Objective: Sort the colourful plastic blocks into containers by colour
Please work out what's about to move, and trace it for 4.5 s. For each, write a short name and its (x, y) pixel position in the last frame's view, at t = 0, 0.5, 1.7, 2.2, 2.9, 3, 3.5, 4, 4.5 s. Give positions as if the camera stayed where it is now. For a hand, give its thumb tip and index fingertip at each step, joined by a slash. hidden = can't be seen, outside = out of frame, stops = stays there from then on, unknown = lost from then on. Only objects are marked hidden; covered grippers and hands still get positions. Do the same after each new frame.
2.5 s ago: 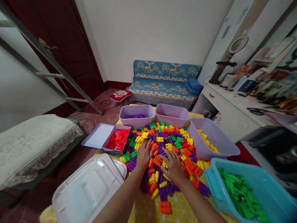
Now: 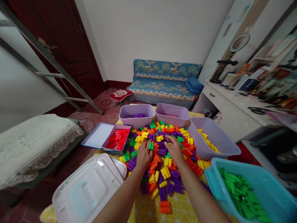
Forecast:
purple plastic block: (167, 139) (167, 140) (154, 145) (145, 115) stops
bunch of green plastic blocks: hidden (179, 141) (179, 141) (179, 141) (178, 143) (178, 144) (176, 146) (177, 149) (243, 179)
right hand: (165, 142)/(165, 136) (164, 140)/(164, 138) (155, 143)/(155, 140) (159, 134)/(159, 131) (179, 146)/(179, 137) (178, 147)/(176, 139) (176, 148)/(175, 141) (180, 151)/(182, 150) (240, 171)/(227, 160)

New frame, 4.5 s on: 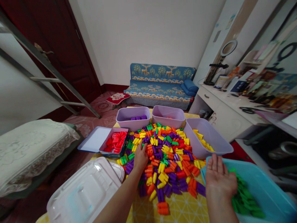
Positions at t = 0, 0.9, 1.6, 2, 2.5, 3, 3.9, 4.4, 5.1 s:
left hand: (144, 152)/(148, 143) (144, 151)/(147, 143) (144, 151)/(147, 144) (144, 152)/(147, 144) (144, 152)/(147, 144) (144, 153)/(147, 144) (154, 153)/(155, 145) (149, 158)/(153, 151) (164, 175)/(170, 165)
right hand: (232, 168)/(220, 158) (161, 145)/(164, 139) (181, 177)/(189, 168) (159, 142)/(164, 138) (168, 153)/(166, 147) (170, 157)/(170, 148) (169, 156)/(168, 148) stops

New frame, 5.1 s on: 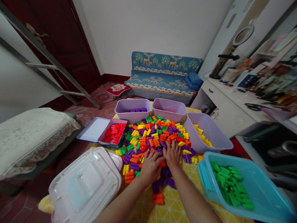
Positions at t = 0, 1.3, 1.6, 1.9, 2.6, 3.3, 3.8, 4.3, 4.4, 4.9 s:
left hand: (161, 167)/(167, 158) (147, 150)/(149, 146) (146, 149)/(149, 147) (149, 152)/(151, 145) (148, 150)/(149, 147) (149, 145)/(147, 153) (151, 150)/(149, 151) (150, 146)/(145, 152) (150, 146)/(146, 150) (149, 140)/(141, 134)

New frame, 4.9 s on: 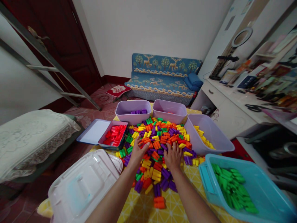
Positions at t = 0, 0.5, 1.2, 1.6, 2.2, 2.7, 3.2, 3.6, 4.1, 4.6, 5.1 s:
bunch of yellow plastic blocks: hidden hidden hidden hidden (146, 135) (147, 137) (148, 140) (148, 141) (152, 141) (152, 141) (151, 144)
left hand: (149, 142)/(141, 136) (150, 152)/(152, 145) (149, 146)/(150, 141) (148, 147)/(150, 143) (145, 145)/(147, 139) (147, 139)/(149, 135) (148, 143)/(149, 136) (149, 143)/(149, 136) (146, 143)/(148, 140) stops
right hand: (167, 150)/(168, 143) (167, 150)/(168, 143) (166, 150)/(168, 143) (167, 150)/(168, 143) (167, 150)/(168, 143) (166, 150)/(168, 143) (167, 150)/(168, 143) (167, 151)/(168, 144) (156, 145)/(155, 136) (152, 145)/(150, 144) (153, 147)/(150, 141)

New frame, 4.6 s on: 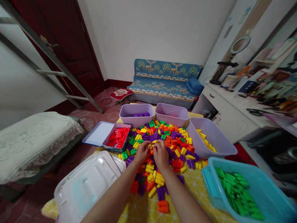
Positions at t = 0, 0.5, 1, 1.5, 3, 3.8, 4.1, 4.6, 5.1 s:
bunch of yellow plastic blocks: (155, 143) (154, 146) (154, 148) (203, 133) (204, 137) hidden hidden hidden hidden
left hand: (149, 146)/(152, 144) (149, 146)/(151, 144) (150, 147)/(152, 144) (150, 148)/(152, 144) (154, 152)/(155, 149) stops
right hand: (155, 147)/(153, 147) (156, 149)/(153, 143) (156, 151)/(153, 147) (201, 133)/(201, 135) (160, 155)/(159, 147) (159, 154)/(160, 145) (160, 154)/(159, 147) (160, 153)/(162, 150) (162, 152)/(165, 150)

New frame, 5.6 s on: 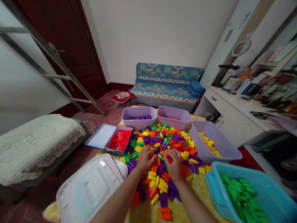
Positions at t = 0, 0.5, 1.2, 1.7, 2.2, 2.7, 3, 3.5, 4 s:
bunch of orange plastic blocks: (166, 155) (173, 133) (169, 117) stops
right hand: (166, 156)/(164, 152) (172, 131)/(173, 132) (171, 152)/(171, 147) (179, 165)/(182, 158) (174, 159)/(180, 154) (170, 157)/(168, 153) (175, 161)/(172, 158) (178, 159)/(173, 155) (177, 164)/(173, 155)

